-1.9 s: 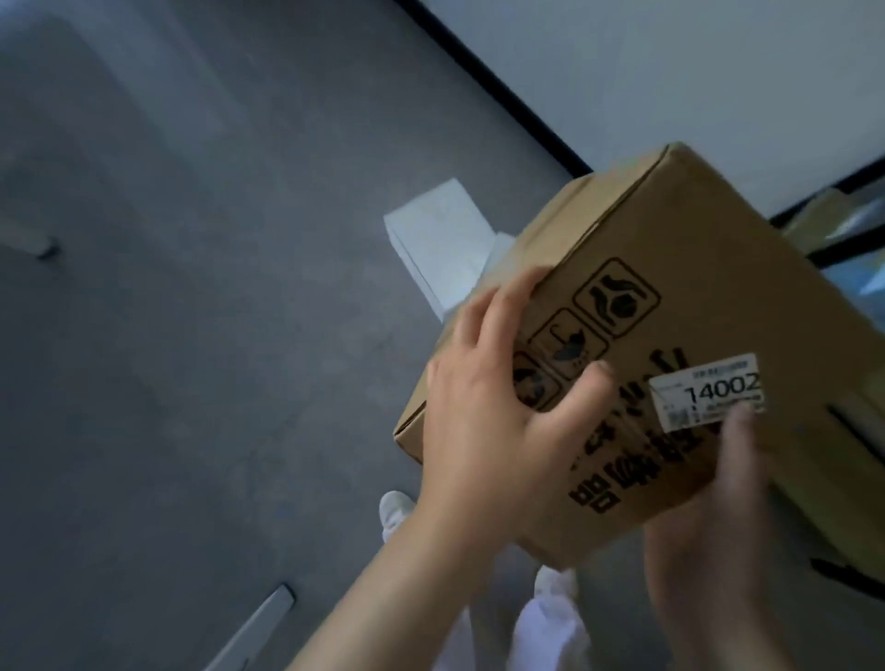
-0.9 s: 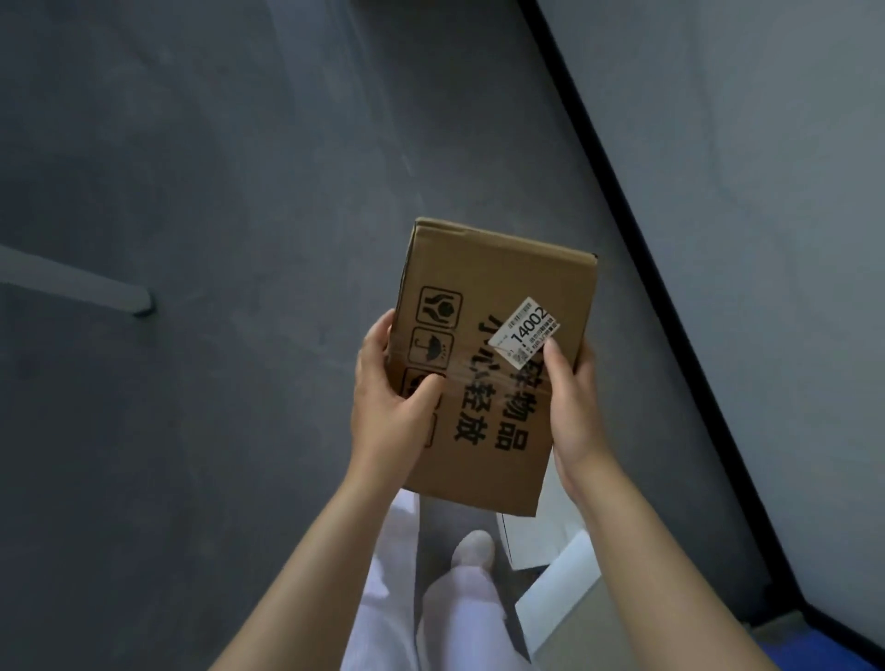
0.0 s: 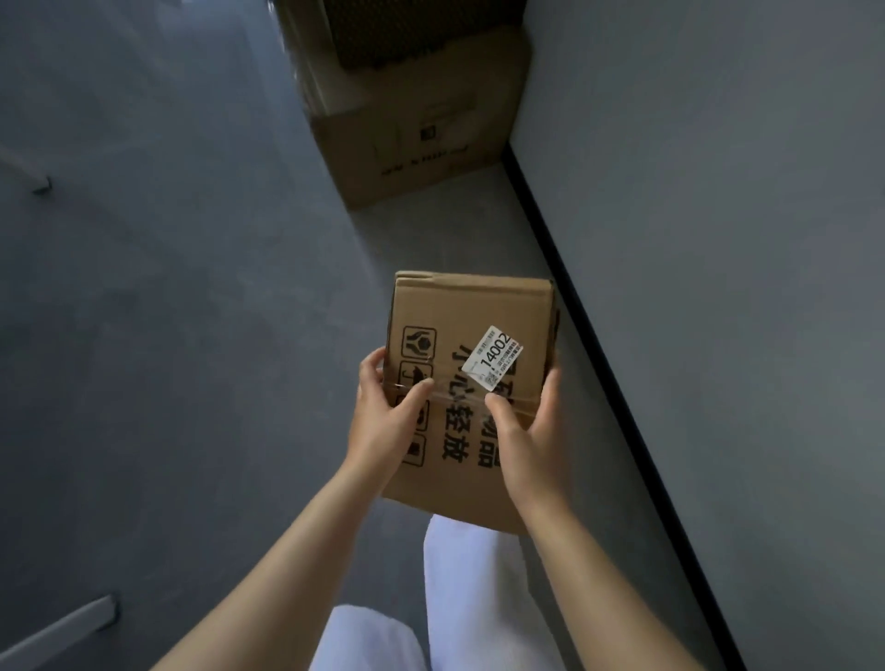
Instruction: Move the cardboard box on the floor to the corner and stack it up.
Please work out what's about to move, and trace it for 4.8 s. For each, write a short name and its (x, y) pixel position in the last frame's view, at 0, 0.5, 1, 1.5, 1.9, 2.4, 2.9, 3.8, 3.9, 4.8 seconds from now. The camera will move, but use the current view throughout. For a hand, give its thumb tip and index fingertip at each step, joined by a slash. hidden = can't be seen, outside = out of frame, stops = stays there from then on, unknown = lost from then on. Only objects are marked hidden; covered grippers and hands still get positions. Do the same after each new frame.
brown cardboard box with fragile print and 14002 label: (470, 394) (446, 248) (436, 225) (429, 259) (441, 252) (474, 202) (474, 202) (474, 202) (474, 202) hidden
left hand: (433, 378)/(393, 344) (406, 194)/(382, 204) (413, 176)/(400, 193) (381, 232)/(379, 241) (401, 246)/(392, 237) (434, 239)/(434, 239) (419, 227)/(428, 233) (465, 650)/(462, 638) outside outside
right hand: (489, 391)/(553, 352) (428, 183)/(474, 158) (460, 207)/(460, 195) (501, 243)/(484, 257) (500, 243)/(507, 262) (527, 198)/(526, 203) (522, 231)/(516, 234) outside outside outside

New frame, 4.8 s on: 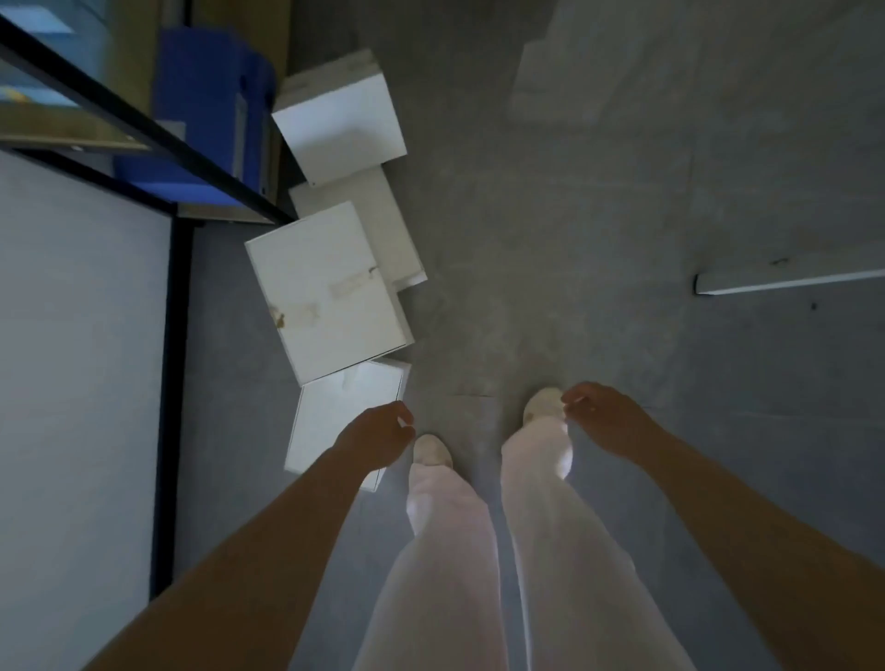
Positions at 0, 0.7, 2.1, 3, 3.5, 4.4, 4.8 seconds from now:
brown cardboard box with small barcode sticker: hidden outside outside outside outside (512, 370) (426, 534)
left hand: (407, 426)/(410, 424) (530, 61)/(533, 67) outside outside outside (586, 409)/(600, 441) (506, 570)/(522, 586)
right hand: (571, 407)/(566, 403) (713, 10)/(700, 28) outside outside outside (417, 313)/(395, 303) (352, 470)/(343, 447)

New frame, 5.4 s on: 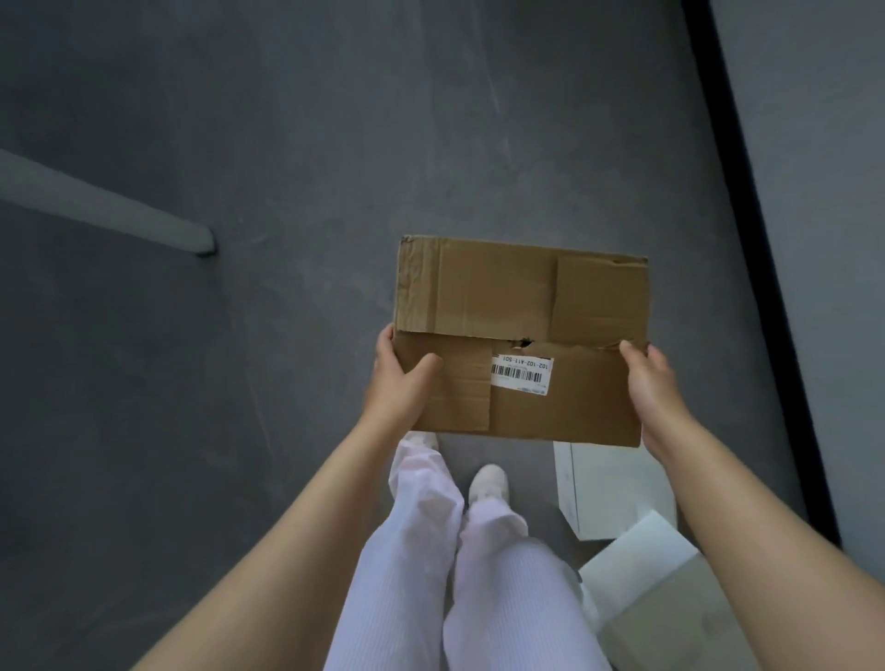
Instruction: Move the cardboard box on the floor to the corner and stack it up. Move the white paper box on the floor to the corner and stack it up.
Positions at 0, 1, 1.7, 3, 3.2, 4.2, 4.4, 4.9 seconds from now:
brown cardboard box with small barcode sticker: (521, 340) outside outside outside stops
left hand: (435, 354)/(400, 320) outside outside outside outside (530, 87)/(529, 98) (563, 205)/(560, 211) (710, 419)/(698, 426)
right hand: (627, 340)/(637, 337) outside outside outside outside (518, 238)/(521, 244) (541, 345)/(544, 347) (696, 550)/(685, 541)

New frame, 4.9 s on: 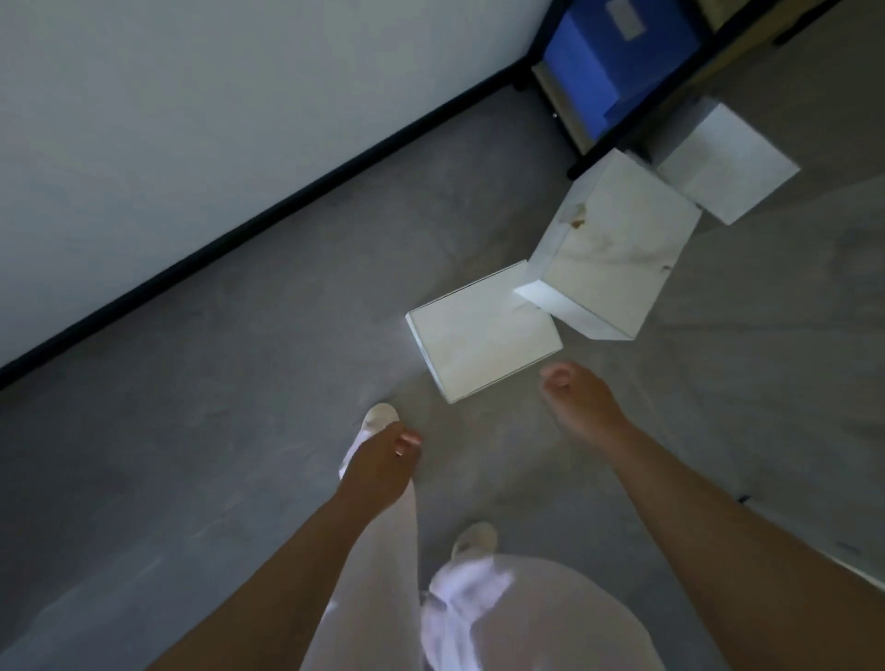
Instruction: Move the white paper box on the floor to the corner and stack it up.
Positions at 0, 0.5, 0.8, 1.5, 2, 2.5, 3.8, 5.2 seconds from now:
white paper box with brown tape stains: (615, 246) (615, 246) (608, 245) (547, 273) (332, 400) outside outside outside
left hand: (423, 443)/(434, 443) (536, 299)/(543, 296) (602, 290)/(572, 299) (523, 312)/(494, 313) (251, 479)/(216, 477) outside outside outside
right hand: (549, 385)/(542, 376) (635, 216)/(631, 203) (652, 191)/(660, 171) (582, 211)/(592, 204) (348, 341)/(385, 308) outside outside outside

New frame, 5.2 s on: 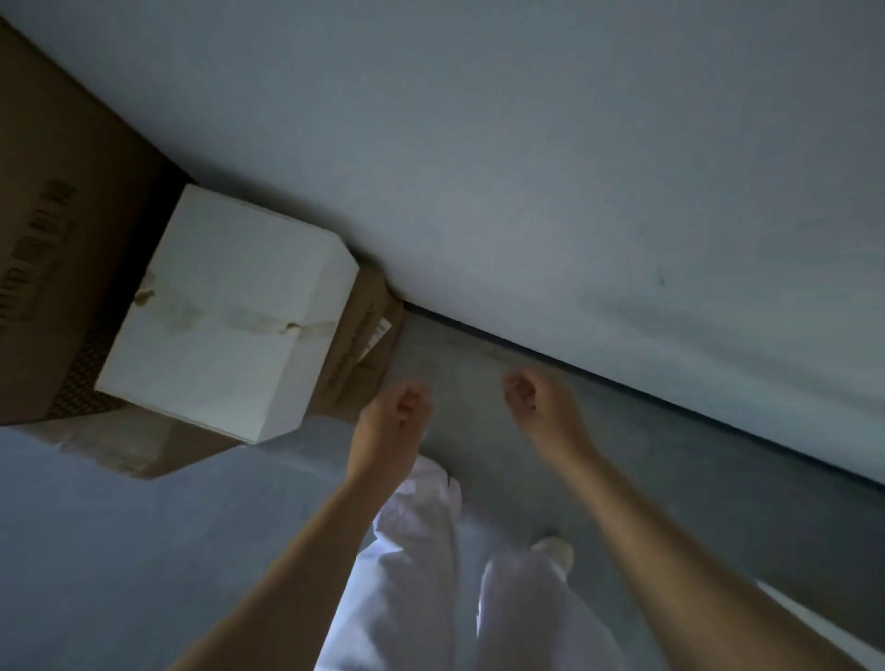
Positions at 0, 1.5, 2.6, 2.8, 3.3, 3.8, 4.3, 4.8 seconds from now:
flat white paper box with clear tape: outside outside (823, 670) (831, 670) outside outside outside (568, 581)
left hand: (422, 404)/(436, 398) outside (824, 658)/(790, 637) (833, 662)/(799, 649) outside outside outside outside
right hand: (506, 387)/(503, 390) outside outside outside outside outside outside (745, 661)/(673, 482)

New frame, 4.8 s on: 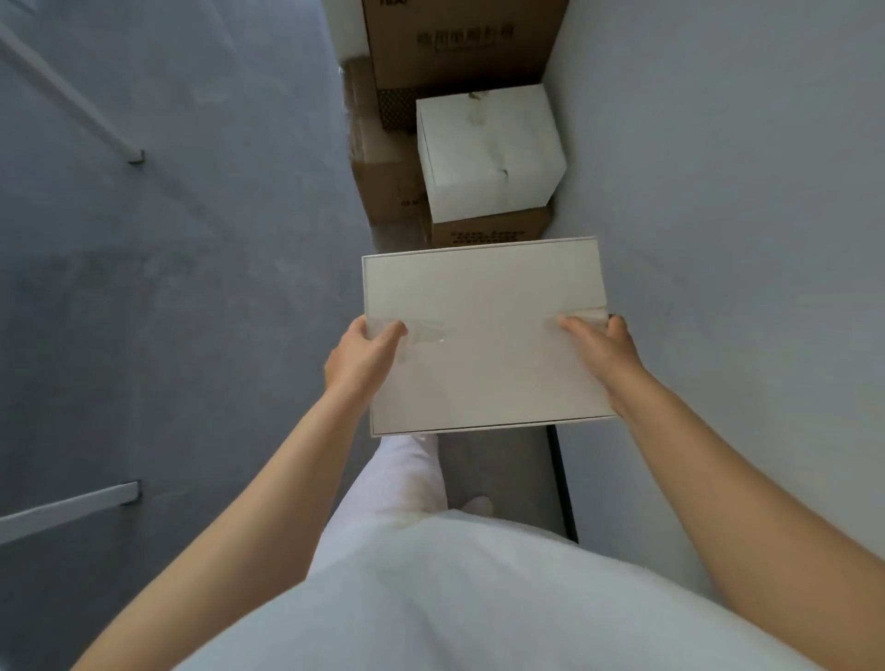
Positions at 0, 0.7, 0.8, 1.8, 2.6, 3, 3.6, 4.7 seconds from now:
flat white paper box with clear tape: (488, 336) (505, 114) (507, 105) (490, 118) (490, 118) (490, 118) hidden hidden
left hand: (399, 323)/(393, 323) (429, 41)/(425, 67) (438, 30)/(431, 59) (441, 58)/(439, 59) (497, 248)/(496, 255) (454, 523)/(451, 527) outside outside
right hand: (558, 313)/(584, 318) (573, 16)/(588, 55) (572, 5)/(587, 42) (544, 63)/(550, 65) (487, 391)/(495, 397) outside outside outside

